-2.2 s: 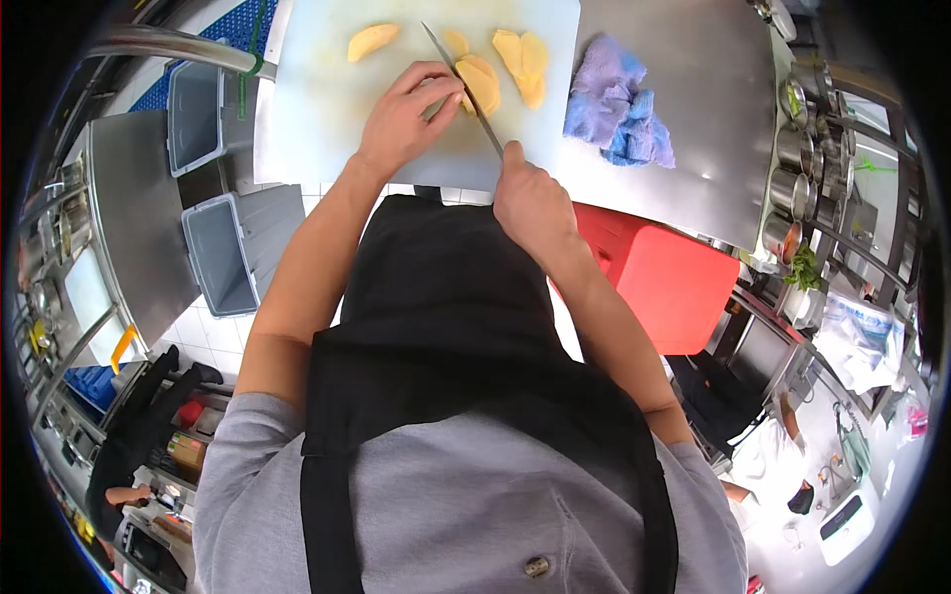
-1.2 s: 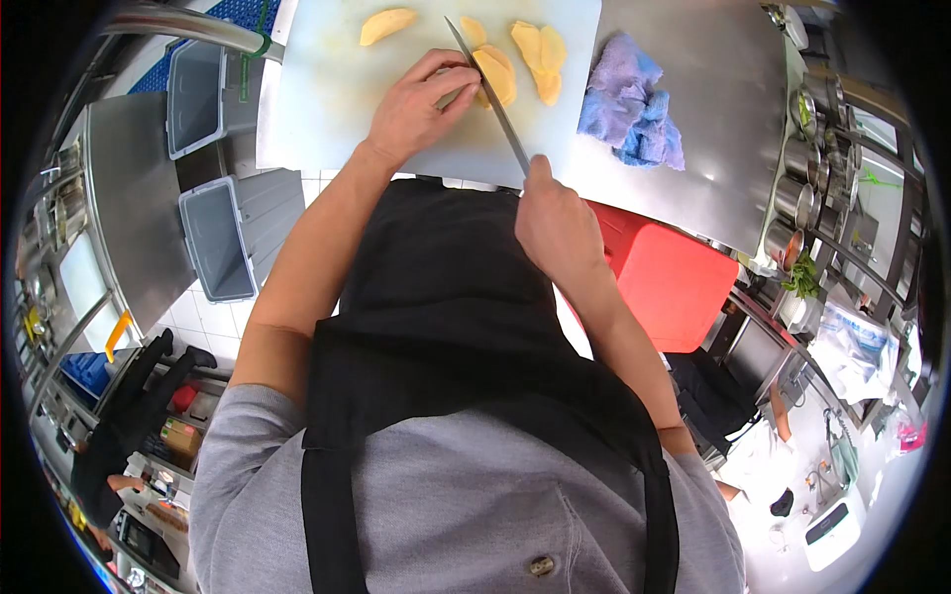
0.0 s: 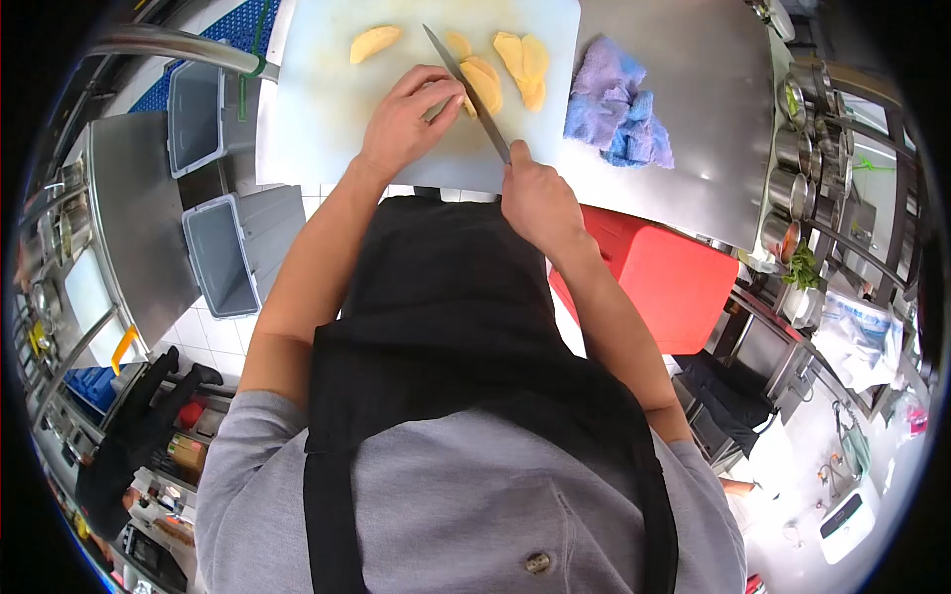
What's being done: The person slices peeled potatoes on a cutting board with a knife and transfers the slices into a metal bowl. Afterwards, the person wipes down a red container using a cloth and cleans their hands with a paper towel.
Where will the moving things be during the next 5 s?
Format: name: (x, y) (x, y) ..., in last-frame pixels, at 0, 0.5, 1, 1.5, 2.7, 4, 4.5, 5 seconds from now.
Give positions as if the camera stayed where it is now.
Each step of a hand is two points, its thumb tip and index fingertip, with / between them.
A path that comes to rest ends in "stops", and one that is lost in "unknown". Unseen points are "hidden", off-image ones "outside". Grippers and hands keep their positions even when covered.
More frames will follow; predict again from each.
chef's knife with orange handle: (490, 126) (497, 142) (483, 121) (479, 116) (496, 150) (483, 185) (486, 179) (469, 174)
peeled potato chunk: (467, 97) (465, 97) (465, 97) (465, 96) (464, 102) hidden (442, 115) (442, 119)
right hand: (519, 181)/(522, 165) (527, 210)/(537, 203) (511, 179)/(517, 168) (508, 176)/(513, 162) (520, 205)/(530, 196) (498, 203)/(485, 232) (496, 198)/(482, 228) (475, 193)/(456, 220)

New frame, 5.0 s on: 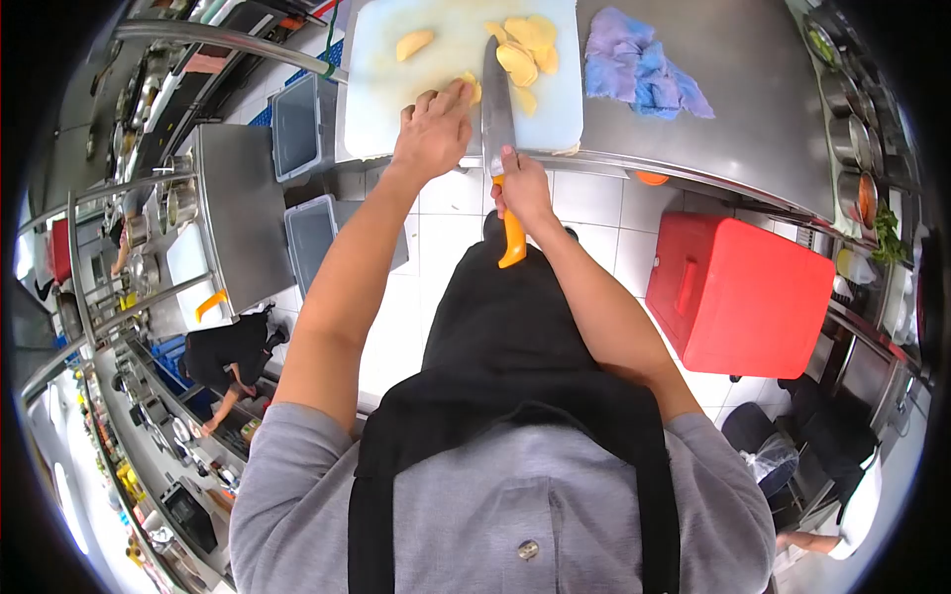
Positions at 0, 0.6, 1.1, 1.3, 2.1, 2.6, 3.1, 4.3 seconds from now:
chef's knife with orange handle: (499, 131) (496, 130) (494, 133) (495, 136) (493, 137) (490, 138) (492, 140) (478, 124)
right hand: (506, 145)/(495, 175) (501, 145)/(493, 174) (497, 149)/(490, 179) (497, 151)/(490, 181) (499, 157)/(493, 189) (496, 158)/(492, 191) (496, 159)/(493, 194) (490, 155)/(501, 167)

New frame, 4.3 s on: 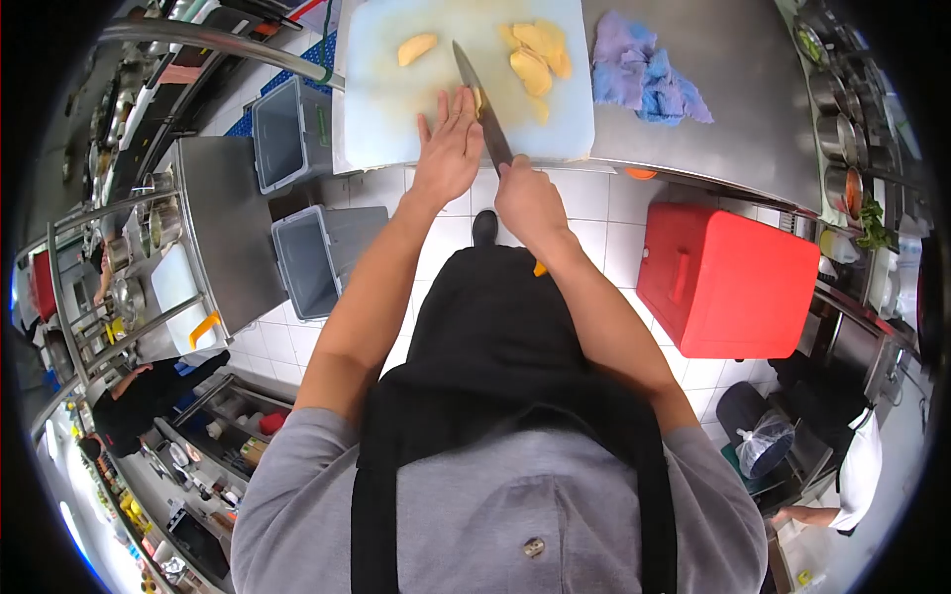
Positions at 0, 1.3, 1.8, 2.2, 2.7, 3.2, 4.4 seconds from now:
chef's knife with orange handle: (493, 134) (558, 128) (552, 106) (593, 111) (562, 126) (495, 104) (499, 99)
peeled potato chunk: (475, 99) (477, 105) (492, 66) (507, 45) hidden hidden hidden
peeled potato wedge: (416, 48) (416, 48) (416, 48) (416, 48) (418, 62) (412, 106) (444, 107)
left hand: (479, 127)/(464, 91) (476, 118)/(458, 91) (513, 86)/(500, 83) (512, 52)/(496, 34) (413, 78)/(420, 54) (404, 124)/(392, 86) (437, 108)/(430, 100)
right hand: (507, 166)/(515, 177) (562, 175)/(575, 181) (563, 138)/(574, 145) (596, 138)/(596, 158) (598, 161)/(606, 160) (523, 134)/(538, 133) (567, 112)/(555, 101)

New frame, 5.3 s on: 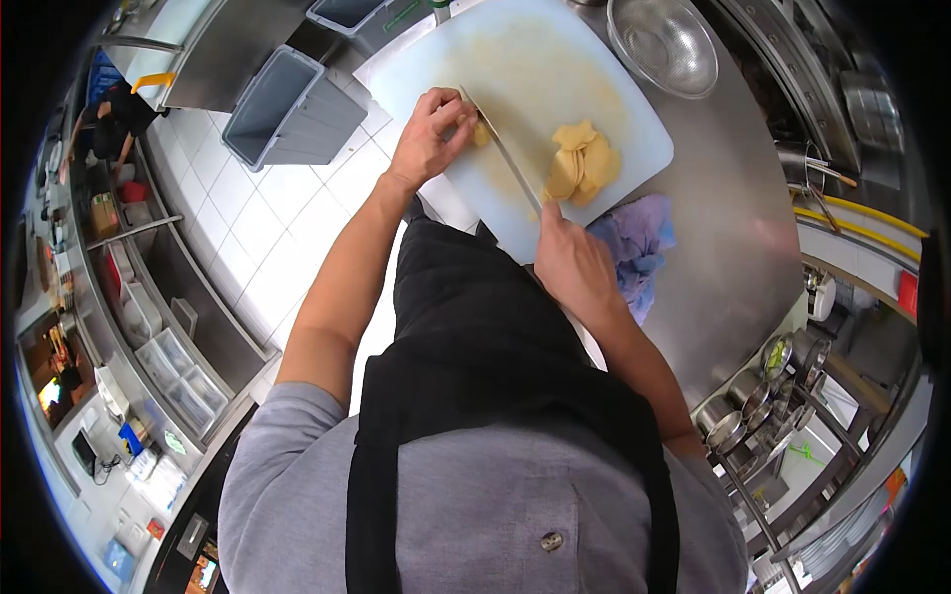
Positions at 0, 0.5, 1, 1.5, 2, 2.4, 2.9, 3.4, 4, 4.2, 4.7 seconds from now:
chef's knife with orange handle: (519, 177) (516, 172) (494, 140) (519, 186) (494, 145) (514, 183) (491, 142) (513, 181) (498, 156) (507, 174) (489, 142)
right hand: (551, 235)/(554, 219) (547, 230)/(549, 215) (519, 186)/(521, 173) (549, 247)/(553, 231) (521, 193)/(525, 181) (546, 245)/(549, 232) (518, 191)/(522, 178) (544, 237)/(546, 225) (524, 206)/(529, 193) (538, 233)/(543, 221) (514, 182)/(517, 173)

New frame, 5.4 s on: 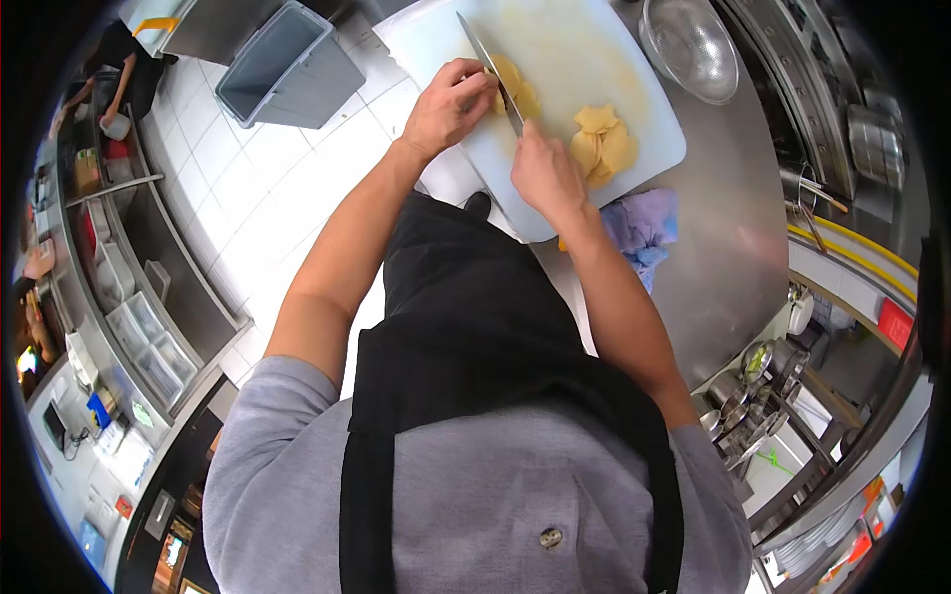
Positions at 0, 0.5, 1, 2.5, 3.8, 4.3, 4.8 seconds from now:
chef's knife with orange handle: (510, 107) (532, 149) (515, 114) (551, 135) (534, 131) (542, 146) (537, 135)
right hand: (528, 151)/(531, 141) (557, 216)/(565, 202) (534, 159)/(539, 150) (569, 185)/(574, 176) (548, 184)/(554, 170) (563, 215)/(568, 196) (560, 203)/(566, 185)

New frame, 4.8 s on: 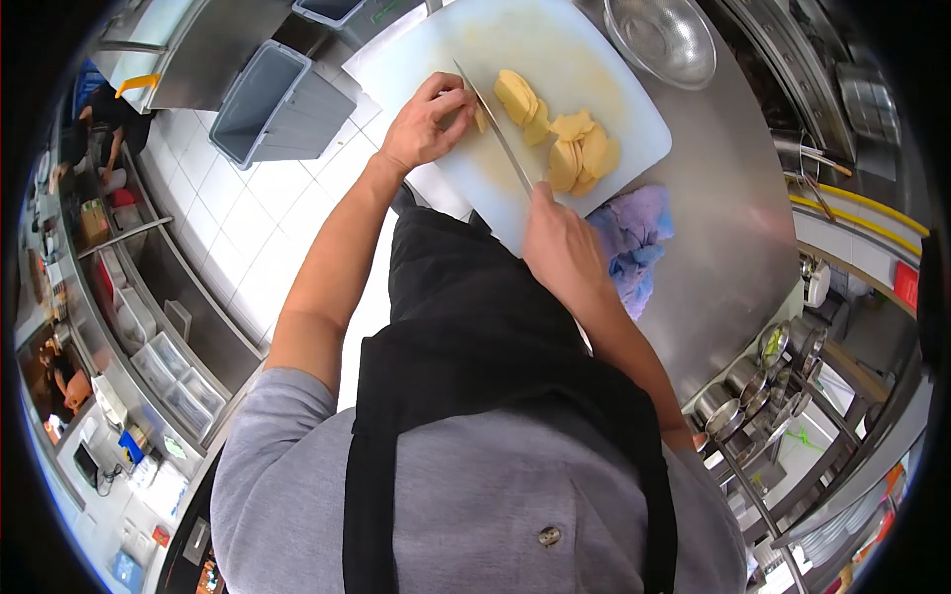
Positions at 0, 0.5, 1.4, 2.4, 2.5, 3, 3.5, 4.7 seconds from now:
chef's knife with orange handle: (510, 154) (503, 141) (504, 149) (492, 127) (499, 141) (489, 129) (489, 122) (493, 131)
right hand: (540, 220)/(545, 201) (532, 200)/(536, 183) (529, 200)/(532, 184) (516, 175)/(520, 162) (527, 197)/(531, 185) (516, 178)/(519, 161) (513, 167)/(515, 155) (517, 180)/(524, 168)

